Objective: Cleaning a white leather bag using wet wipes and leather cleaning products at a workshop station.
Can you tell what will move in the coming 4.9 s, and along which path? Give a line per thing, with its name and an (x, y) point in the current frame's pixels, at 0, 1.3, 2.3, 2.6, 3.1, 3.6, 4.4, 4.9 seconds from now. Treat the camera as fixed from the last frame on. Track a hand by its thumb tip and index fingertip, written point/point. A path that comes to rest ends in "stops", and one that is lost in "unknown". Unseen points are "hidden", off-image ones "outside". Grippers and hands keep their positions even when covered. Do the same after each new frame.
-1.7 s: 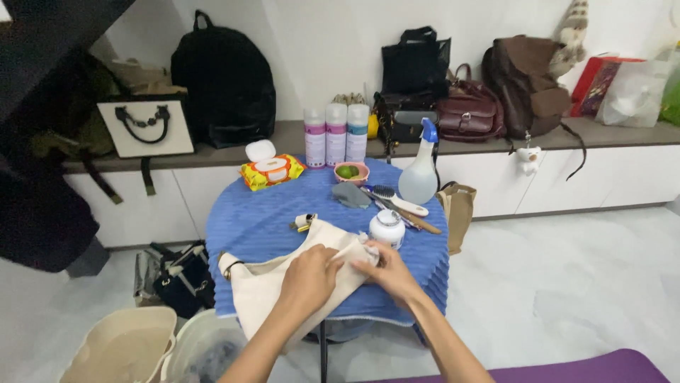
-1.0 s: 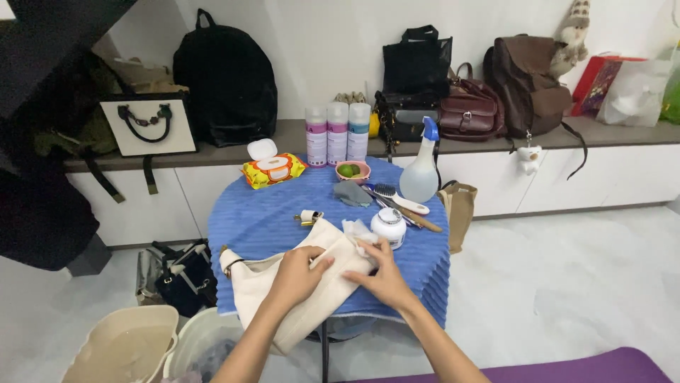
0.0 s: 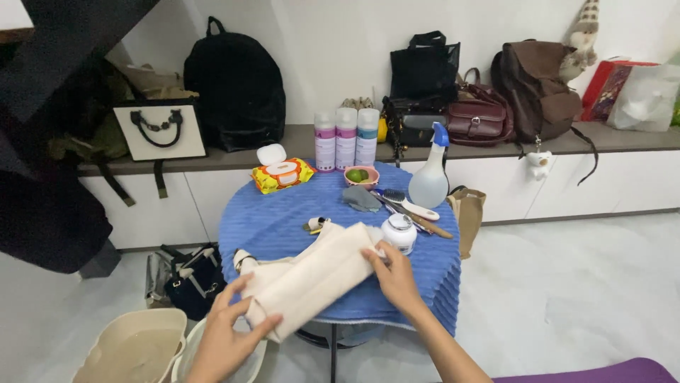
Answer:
cream white leather handbag: (308, 277) (302, 265) (295, 276) (300, 267) (300, 266) (298, 278) (287, 200) (277, 229)
white wet wipe: (377, 245) hidden (340, 230) (270, 320) (264, 315) (363, 246) (362, 237) (354, 239)
left hand: (277, 318)/(265, 323) (282, 279)/(266, 304) (271, 287)/(273, 308) (265, 298)/(271, 300) (263, 298)/(270, 299) (220, 276)/(229, 278) (266, 216)/(284, 192) (285, 278)/(293, 256)
right hand: (365, 249)/(377, 265) (316, 303)/(309, 267) (344, 249)/(338, 228) (273, 324)/(260, 295) (271, 321)/(257, 294) (378, 222)/(382, 243) (375, 231)/(368, 225) (363, 234)/(358, 228)

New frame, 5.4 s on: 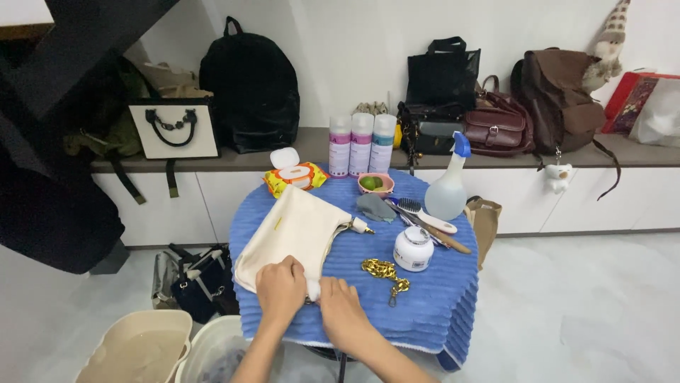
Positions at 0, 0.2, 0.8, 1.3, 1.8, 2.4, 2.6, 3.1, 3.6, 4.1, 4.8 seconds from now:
cream white leather handbag: (289, 237) (289, 240) (288, 242) (288, 242) (287, 242) (287, 244) (289, 245) (287, 243) (273, 239) (264, 252) (263, 249)
white wet wipe: (314, 289) (317, 286) (336, 291) (334, 297) (341, 290) (358, 275) (345, 292) (347, 301) (375, 272) (332, 243) (352, 239)
left hand: (293, 265)/(295, 276) (290, 266)/(294, 278) (287, 263)/(294, 274) (292, 265)/(300, 269) (289, 263)/(298, 272) (291, 265)/(298, 275) (292, 265)/(299, 275) (313, 267)/(312, 266) (271, 287)/(281, 292) (315, 257)/(311, 241) (308, 248)/(306, 240)
right hand: (325, 300)/(322, 297) (315, 295)/(328, 291) (349, 265)/(325, 281) (346, 298)/(321, 276) (334, 288)/(337, 300) (355, 278)/(362, 250) (331, 300)/(333, 275) (338, 277)/(336, 300) (399, 256)/(374, 245) (341, 255)/(341, 228) (350, 241)/(345, 238)

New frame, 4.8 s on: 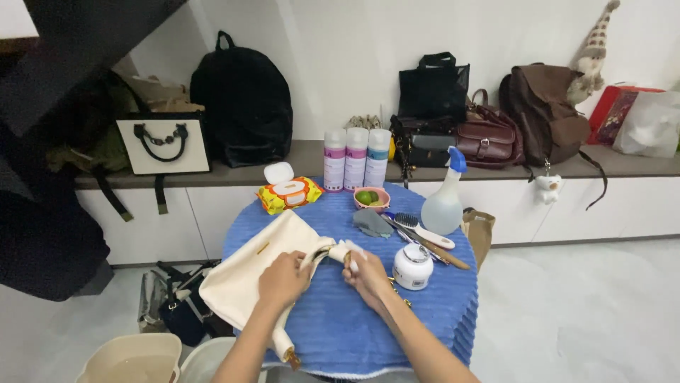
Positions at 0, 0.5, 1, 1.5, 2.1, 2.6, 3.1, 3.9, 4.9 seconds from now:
cream white leather handbag: (261, 269) (263, 271) (263, 273) (262, 272) (272, 281) (281, 276) (285, 279) (281, 276) (274, 283)
white wet wipe: (353, 255) (352, 259) (345, 277) (356, 263) (325, 276) (313, 296) (317, 287) (308, 285) (334, 259)
left hand: (309, 267)/(307, 258) (308, 267)/(305, 263) (309, 269)/(306, 263) (304, 262)/(304, 264) (313, 279)/(317, 263) (277, 275)/(272, 285) (282, 273)/(276, 289) (280, 263)/(274, 273) (285, 287)/(272, 303)
right hand: (351, 257)/(345, 254) (355, 248)/(346, 261) (331, 274)/(332, 262) (362, 247)/(344, 255) (336, 277)/(332, 278) (326, 308)/(310, 299) (339, 305)/(317, 288) (317, 284)/(308, 272) (334, 263)/(326, 256)

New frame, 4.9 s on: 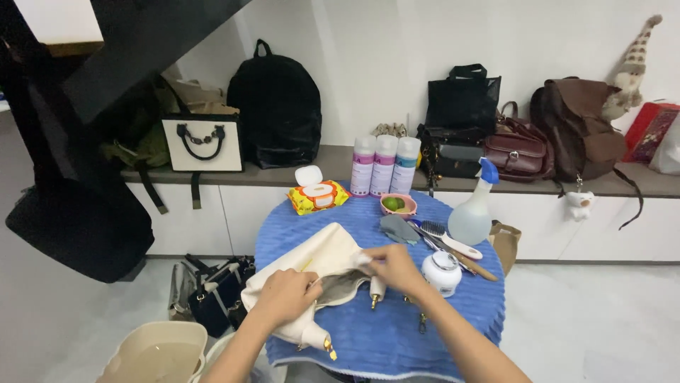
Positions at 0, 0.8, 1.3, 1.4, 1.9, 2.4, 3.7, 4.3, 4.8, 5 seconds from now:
white wet wipe: (363, 261) (337, 286) (327, 294) (339, 287) (349, 297) hidden (320, 315) (363, 297) (333, 301) (351, 294)
left hand: (316, 284)/(303, 298) (303, 316)/(320, 297) (301, 313)/(315, 306) (298, 319)/(314, 308) (330, 305)/(325, 313) (332, 300)/(321, 319) (328, 284)/(332, 280) (329, 317)/(334, 301) (304, 305)/(314, 308) (305, 298)/(312, 303)
right hand: (363, 264)/(355, 257) (334, 289)/(334, 285) (322, 291)/(325, 312) (345, 273)/(339, 287) (343, 293)/(340, 301) (364, 262)/(366, 261) (324, 314)/(330, 316) (350, 307)/(355, 298) (356, 300)/(351, 303) (375, 289)/(369, 289)

